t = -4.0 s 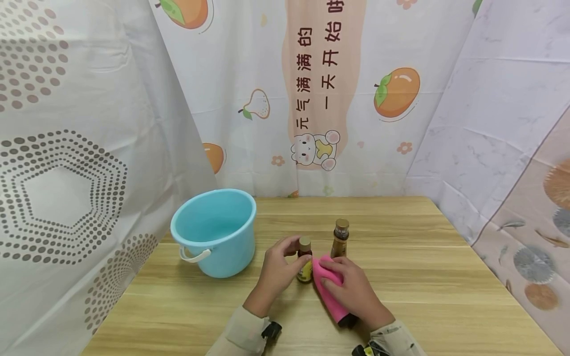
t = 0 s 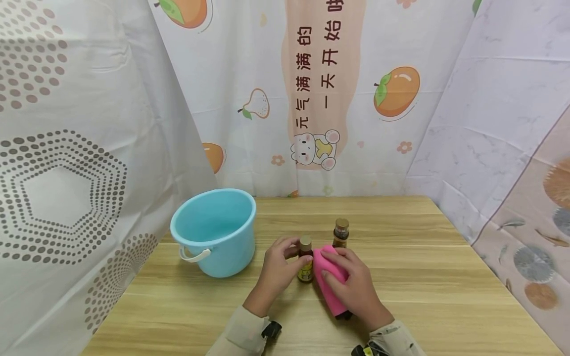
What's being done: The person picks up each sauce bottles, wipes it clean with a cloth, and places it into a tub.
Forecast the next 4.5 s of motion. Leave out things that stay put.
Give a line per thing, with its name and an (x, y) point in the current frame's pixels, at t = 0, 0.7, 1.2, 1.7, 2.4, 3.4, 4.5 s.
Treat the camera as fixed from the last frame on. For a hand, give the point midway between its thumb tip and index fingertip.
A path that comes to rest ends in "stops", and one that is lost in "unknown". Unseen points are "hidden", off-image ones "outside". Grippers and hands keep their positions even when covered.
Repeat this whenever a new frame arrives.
small sauce bottle with yellow label: (305, 261) (304, 261) (304, 261) (304, 262) (296, 248) (251, 189) (227, 192)
left hand: (307, 250) (307, 250) (309, 252) (308, 252) (298, 233) (246, 168) (224, 175)

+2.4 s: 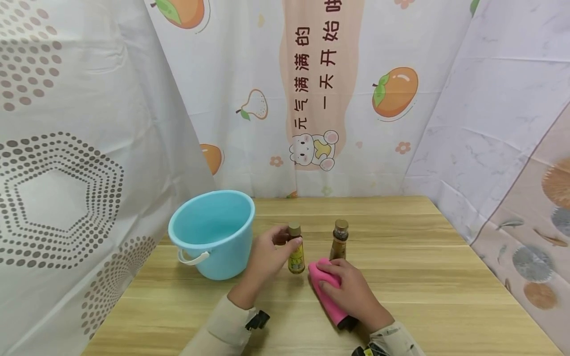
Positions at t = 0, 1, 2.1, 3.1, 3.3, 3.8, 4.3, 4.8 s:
small sauce bottle with yellow label: (296, 249) (250, 191) (226, 194) (227, 213) (229, 215) (228, 220) stops
left hand: (297, 235) (245, 169) (222, 176) (225, 198) (226, 201) (225, 207) (225, 212) (225, 214)

